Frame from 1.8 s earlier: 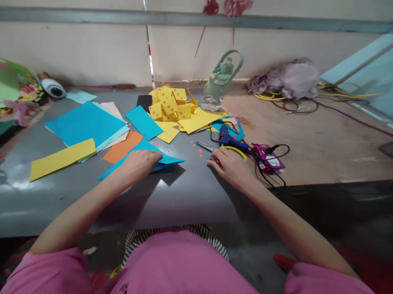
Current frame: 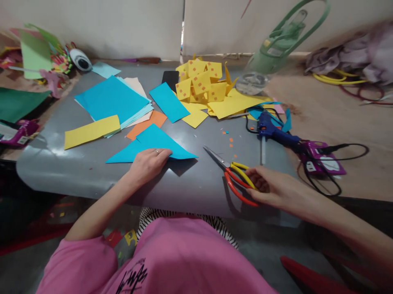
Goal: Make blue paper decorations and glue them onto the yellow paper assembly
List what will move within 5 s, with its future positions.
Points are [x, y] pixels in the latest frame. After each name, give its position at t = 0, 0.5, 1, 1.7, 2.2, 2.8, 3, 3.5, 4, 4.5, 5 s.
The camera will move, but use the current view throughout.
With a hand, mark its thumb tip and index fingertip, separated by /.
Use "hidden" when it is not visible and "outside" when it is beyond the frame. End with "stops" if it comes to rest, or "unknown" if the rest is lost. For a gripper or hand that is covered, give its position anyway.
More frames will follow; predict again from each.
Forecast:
scissors with red and yellow handles: [230, 171] [226, 179] [222, 190] [222, 191] [214, 195] [210, 193] [208, 193] [206, 191] [208, 195] [205, 222] [204, 202]
blue paper folded into a triangle: [152, 145] [152, 144] [154, 146] [156, 156] [154, 162] [156, 160] [158, 161] [156, 161] [154, 161] [155, 168] [152, 148]
left hand: [164, 153]/[169, 154] [162, 153]/[168, 150] [163, 158]/[173, 155] [163, 171]/[179, 166] [169, 156]/[173, 146] [168, 153]/[173, 149] [170, 152]/[174, 149] [167, 153]/[174, 148] [168, 155]/[173, 147] [168, 161]/[174, 161] [182, 161]/[172, 139]

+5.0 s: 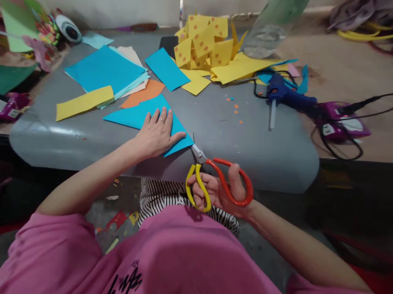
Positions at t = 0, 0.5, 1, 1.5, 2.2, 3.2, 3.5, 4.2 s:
scissors with red and yellow handles: [206, 166] [204, 166] [202, 165] [202, 168] [204, 167] [209, 173] [206, 170] [204, 173]
blue paper folded into a triangle: [150, 117] [154, 112] [155, 111] [157, 110] hidden [162, 117] [162, 117] [164, 122]
left hand: [183, 130]/[172, 109] [184, 138]/[174, 109] unknown
right hand: [236, 160]/[190, 182] [231, 163]/[189, 184] [227, 161]/[189, 184] [227, 165]/[191, 188] [230, 163]/[197, 186] [236, 172]/[202, 194] [231, 168]/[193, 190] [229, 169]/[194, 192]

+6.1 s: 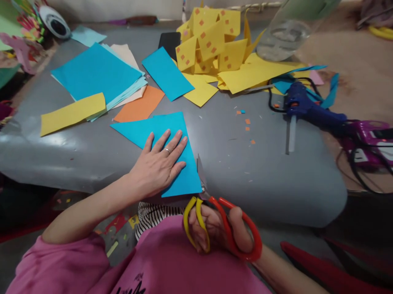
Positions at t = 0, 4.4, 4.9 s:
scissors with red and yellow handles: [210, 203] [227, 139] [227, 138]
blue paper folded into a triangle: [165, 140] [137, 106] [135, 105]
left hand: [185, 161]/[187, 139] [135, 72]/[138, 71] [137, 75]/[137, 76]
right hand: [238, 200]/[192, 221] [241, 135]/[215, 161] [220, 140]/[221, 160]

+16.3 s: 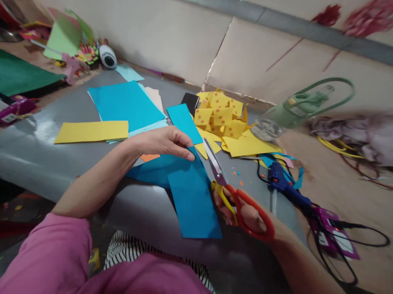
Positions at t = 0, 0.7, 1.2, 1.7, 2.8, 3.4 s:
scissors with red and yellow handles: [226, 188] [257, 197] [266, 206] stops
blue paper folded into a triangle: [154, 171] [154, 171] [190, 184] [192, 202] [197, 215] [246, 185]
blue paper strip offcut: [193, 196] [193, 131] [185, 156] [185, 156] [185, 156] hidden
left hand: [196, 160]/[182, 159] [168, 97]/[168, 101] [185, 199]/[183, 172] [177, 187]/[176, 157] [194, 171]/[185, 167] [198, 157]/[195, 151]
right hand: [245, 207]/[215, 207] [246, 192]/[254, 195] [225, 198]/[226, 187] [216, 212]/[215, 198] [227, 204]/[230, 204] [268, 175]/[269, 177]

